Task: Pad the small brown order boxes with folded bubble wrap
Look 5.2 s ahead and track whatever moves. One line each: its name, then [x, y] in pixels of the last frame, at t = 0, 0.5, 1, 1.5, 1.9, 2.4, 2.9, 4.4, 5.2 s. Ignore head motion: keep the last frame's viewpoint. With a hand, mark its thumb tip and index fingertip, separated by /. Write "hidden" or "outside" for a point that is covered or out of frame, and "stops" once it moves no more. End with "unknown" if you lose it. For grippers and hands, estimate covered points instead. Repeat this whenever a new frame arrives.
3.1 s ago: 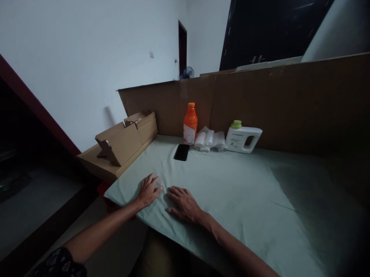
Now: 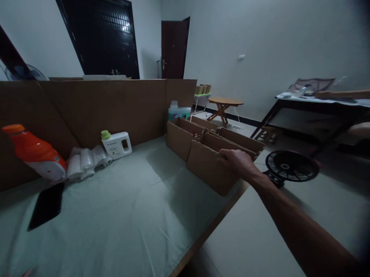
small brown box with red packet: [213, 162] [156, 202] [154, 187] [128, 171] stops
bubble wrap sheet: [74, 167] [74, 167] [74, 167] [74, 167] [73, 164] [51, 193] [67, 260] [64, 267] [72, 266]
bubble wrap sheet: hidden hidden hidden hidden hidden [45, 192] [66, 260] [152, 198] [152, 198]
right hand: [221, 159]/[221, 160] [194, 216]/[187, 205] [174, 202]/[175, 197] [148, 187]/[148, 179] [150, 187]/[152, 179] unknown

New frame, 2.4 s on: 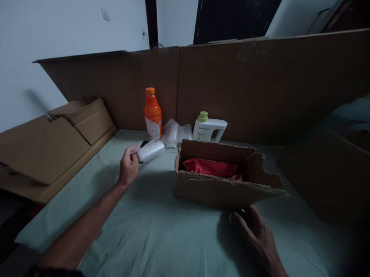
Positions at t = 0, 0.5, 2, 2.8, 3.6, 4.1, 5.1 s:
small brown box with red packet: [223, 177] [223, 177] [223, 177] [223, 177] [214, 177] [211, 168] [211, 168]
bubble wrap sheet: [151, 151] [146, 217] [143, 216] [149, 224] [146, 215] stops
bubble wrap sheet: [151, 151] [147, 215] [254, 251] [254, 251] [254, 251] [254, 251] outside
left hand: [138, 153]/[140, 149] [129, 215]/[128, 211] [131, 190]/[131, 182] [144, 186]/[149, 173] [172, 192]/[173, 172] [152, 236]/[157, 219] outside

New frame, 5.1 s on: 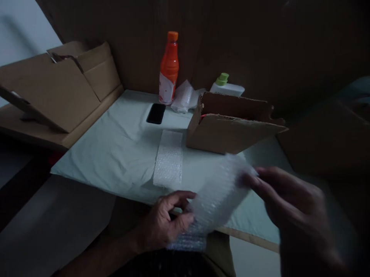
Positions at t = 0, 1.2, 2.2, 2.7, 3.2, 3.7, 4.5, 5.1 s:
bubble wrap sheet: [169, 158] [169, 158] [170, 156] [169, 155] [168, 163] [167, 164] [166, 169] [182, 181]
bubble wrap sheet: [215, 200] [165, 183] [169, 171] [168, 167] [169, 169] [168, 167] [167, 170] [181, 182]
left hand: [195, 215]/[198, 196] [152, 180]/[155, 169] [157, 172]/[157, 159] [158, 178]/[161, 162] [158, 179]/[162, 169] [158, 181]/[166, 174] [168, 179]/[168, 170] [176, 187]/[180, 178]
right hand: [235, 167]/[232, 168] [179, 155]/[177, 146] [186, 175]/[183, 168] [172, 187]/[166, 184] [180, 189]/[174, 182] [178, 182]/[172, 176] [175, 182]/[172, 178] [181, 186]/[182, 176]

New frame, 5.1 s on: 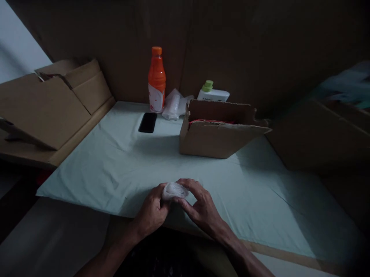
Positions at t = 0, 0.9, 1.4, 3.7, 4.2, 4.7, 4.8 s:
small brown box with red packet: [219, 129] [223, 131] [220, 130] [129, 148] [106, 103] [106, 94] [106, 94]
bubble wrap sheet: [175, 192] [258, 122] hidden hidden hidden hidden hidden
bubble wrap sheet: [175, 192] [258, 119] hidden hidden hidden hidden hidden
left hand: [171, 197]/[174, 188] [193, 145]/[199, 142] [192, 142]/[200, 137] unknown
right hand: [174, 197]/[175, 185] [272, 125]/[269, 117] [200, 132]/[190, 136] [156, 158]/[158, 146] [152, 163]/[147, 156] [150, 161]/[147, 161] [150, 162]/[147, 161]

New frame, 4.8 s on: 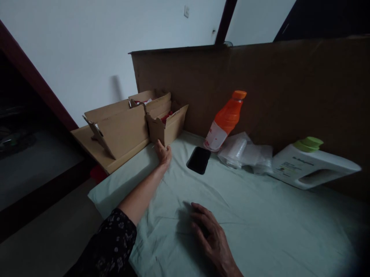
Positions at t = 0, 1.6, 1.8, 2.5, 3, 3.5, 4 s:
left hand: [167, 147]/[158, 139] [189, 189]/[189, 168] [204, 265]/[228, 257] outside outside/[233, 246] outside/[276, 259] [240, 261]/[238, 240]
right hand: [192, 223]/[188, 218] [182, 272]/[176, 257] unknown

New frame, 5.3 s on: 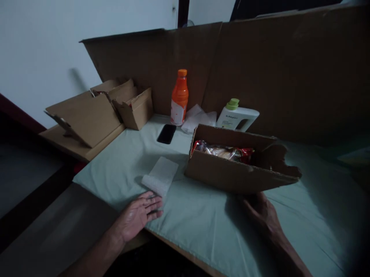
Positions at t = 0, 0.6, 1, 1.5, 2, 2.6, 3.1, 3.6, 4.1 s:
small brown box with shiny snack packet: [238, 160] [231, 163] [228, 143] [221, 136] stops
bubble wrap sheet: [161, 176] [161, 176] [161, 176] [160, 175] [175, 184] [193, 186] [191, 186] [190, 188] [191, 201]
left hand: [149, 197]/[153, 192] [191, 175]/[188, 157] [196, 154]/[198, 139] [146, 187]/[154, 176] [158, 205]/[166, 207] [181, 196]/[190, 191] [176, 205]/[185, 203] [178, 196]/[184, 194] [180, 207]/[188, 206]
right hand: [241, 197]/[244, 194] [246, 196]/[246, 190] [244, 171]/[240, 168] [203, 184]/[197, 180] [187, 170]/[186, 171] [199, 214]/[195, 205] [196, 209]/[188, 204] [198, 216]/[193, 206] [203, 222]/[198, 211]

